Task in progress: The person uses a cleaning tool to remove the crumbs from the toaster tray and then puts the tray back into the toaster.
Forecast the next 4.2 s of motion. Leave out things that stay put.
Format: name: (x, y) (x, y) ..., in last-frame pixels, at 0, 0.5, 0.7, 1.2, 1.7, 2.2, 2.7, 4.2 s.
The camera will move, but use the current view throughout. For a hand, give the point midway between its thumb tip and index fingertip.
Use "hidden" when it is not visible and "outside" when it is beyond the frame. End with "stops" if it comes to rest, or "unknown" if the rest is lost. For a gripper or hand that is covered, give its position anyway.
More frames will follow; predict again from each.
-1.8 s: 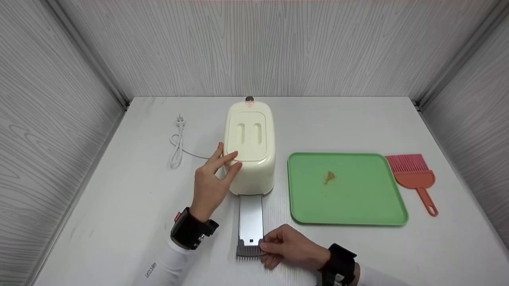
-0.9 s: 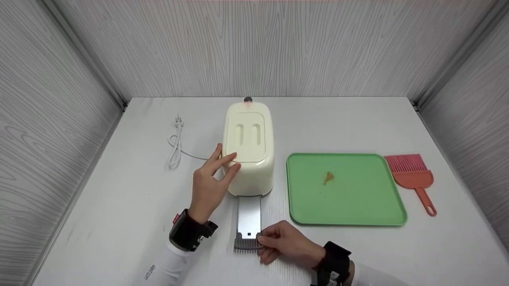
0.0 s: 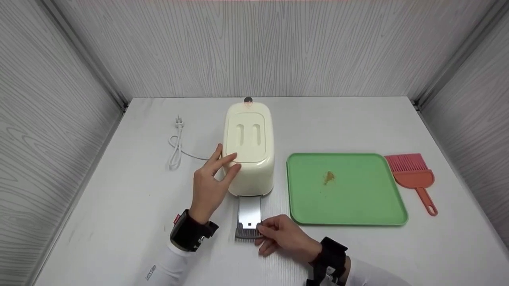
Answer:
metal crumb tray with gray handle: (249, 219) (249, 217) (249, 216) (249, 214) (248, 211) (248, 209) (248, 206) (249, 202)
right hand: (252, 228) (252, 223) (252, 221) (252, 218) (253, 212) (254, 208) (256, 204) (256, 197)

